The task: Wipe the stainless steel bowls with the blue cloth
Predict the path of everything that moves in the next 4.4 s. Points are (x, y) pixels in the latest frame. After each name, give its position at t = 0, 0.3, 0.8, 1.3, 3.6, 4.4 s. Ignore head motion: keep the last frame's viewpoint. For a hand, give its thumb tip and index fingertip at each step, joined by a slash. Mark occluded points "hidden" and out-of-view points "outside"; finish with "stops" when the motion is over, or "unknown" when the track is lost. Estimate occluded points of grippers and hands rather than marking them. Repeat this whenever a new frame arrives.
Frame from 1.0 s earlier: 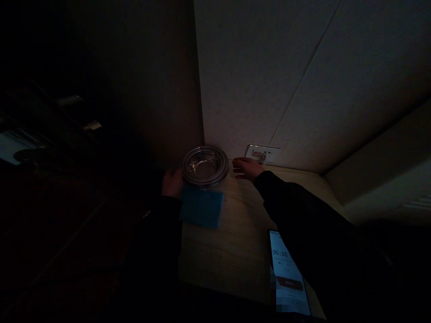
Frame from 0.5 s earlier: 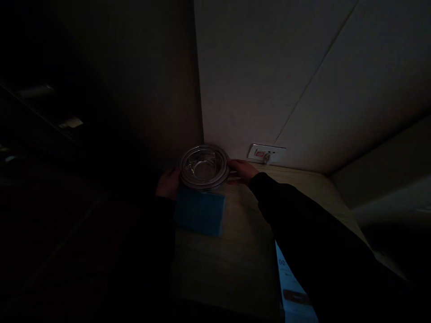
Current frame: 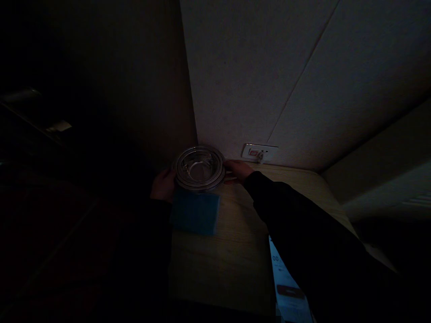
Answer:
stack of stainless steel bowls: (199, 170) (205, 167) (223, 170) (241, 177) (268, 195) (268, 195)
small stainless steel bowl: (199, 168) (205, 166) (223, 167) (241, 174) (267, 192) (267, 192)
left hand: (177, 169)/(179, 168) (181, 168)/(184, 165) (197, 168)/(200, 163) (215, 173)/(218, 168) (244, 208)/(242, 204) (299, 262)/(294, 250)
right hand: (222, 163)/(219, 164) (229, 161)/(226, 163) (248, 163)/(245, 166) (268, 170)/(265, 174) (304, 214)/(294, 208) (307, 243)/(292, 234)

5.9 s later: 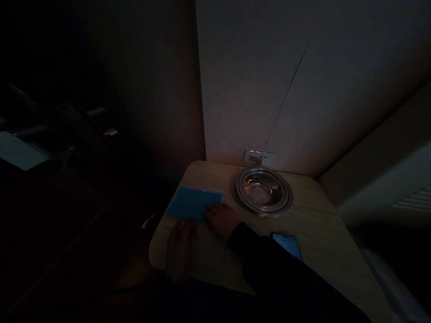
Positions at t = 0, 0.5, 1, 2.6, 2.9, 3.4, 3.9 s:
blue cloth: (195, 205) (200, 210) (215, 231) (331, 199) (320, 218) (315, 225) (305, 228)
left hand: (188, 225)/(187, 219) (195, 219)/(196, 216) (201, 217)/(200, 207) (247, 185)/(238, 181) (246, 185)/(237, 182) (247, 185)/(240, 181) (244, 181)/(240, 177)
right hand: (208, 218)/(206, 218) (212, 230)/(208, 227) (227, 213)/(223, 202) (336, 189)/(335, 188) (321, 204)/(318, 203) (316, 205)/(316, 195) (273, 184)/(284, 178)

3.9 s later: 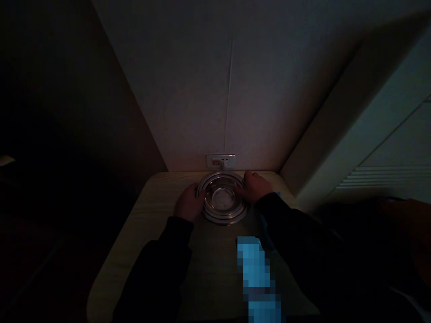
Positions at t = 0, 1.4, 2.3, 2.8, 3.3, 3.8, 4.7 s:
small stainless steel bowl: (223, 196) (221, 182) (208, 218) (201, 251) (200, 253) (200, 252) (194, 252)
blue cloth: (267, 228) (267, 228) (267, 228) (274, 219) (271, 220) (268, 222) (198, 259)
left hand: (204, 190)/(202, 185) (199, 182)/(197, 179) (180, 208)/(191, 204) (177, 237)/(187, 235) (178, 239)/(186, 235) (175, 239)/(186, 237) (169, 246)/(181, 249)
right hand: (235, 187)/(245, 179) (233, 170)/(234, 170) (230, 202)/(225, 200) (279, 213)/(283, 207) unknown

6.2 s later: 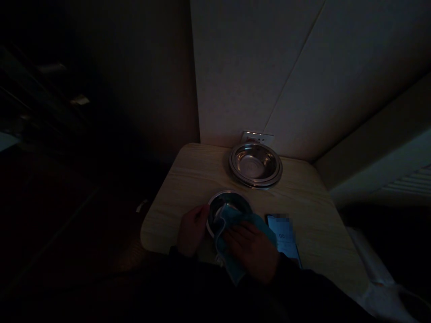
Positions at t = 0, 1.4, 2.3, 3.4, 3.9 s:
blue cloth: (241, 239) (237, 239) (237, 238) (232, 233) (232, 231)
left hand: (210, 206)/(214, 212) (208, 210)/(211, 213) (206, 213)/(206, 209) (209, 208)/(209, 205) (208, 214)/(207, 209)
right hand: (224, 246)/(220, 236) (217, 247)/(213, 238) (219, 249)/(216, 241) (207, 237)/(208, 229) (208, 237)/(209, 229)

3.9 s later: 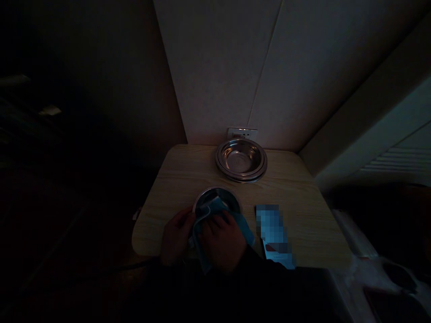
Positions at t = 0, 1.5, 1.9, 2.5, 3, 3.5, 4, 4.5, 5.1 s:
right hand: (199, 234)/(200, 227) (198, 230)/(199, 227) (204, 238)/(203, 229) (201, 235)/(202, 229) (204, 216)/(206, 216) (209, 239)/(208, 235) (206, 218)/(209, 217) (215, 217)/(217, 217) (204, 227)/(201, 214)

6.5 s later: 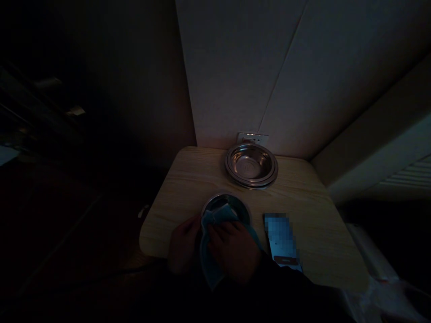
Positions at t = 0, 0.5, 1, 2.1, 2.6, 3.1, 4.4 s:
right hand: (208, 241)/(206, 226) (204, 244)/(203, 228) (202, 244)/(202, 228) (224, 255)/(213, 244) (209, 249)/(201, 235) (208, 246)/(201, 232) (213, 233)/(211, 228)

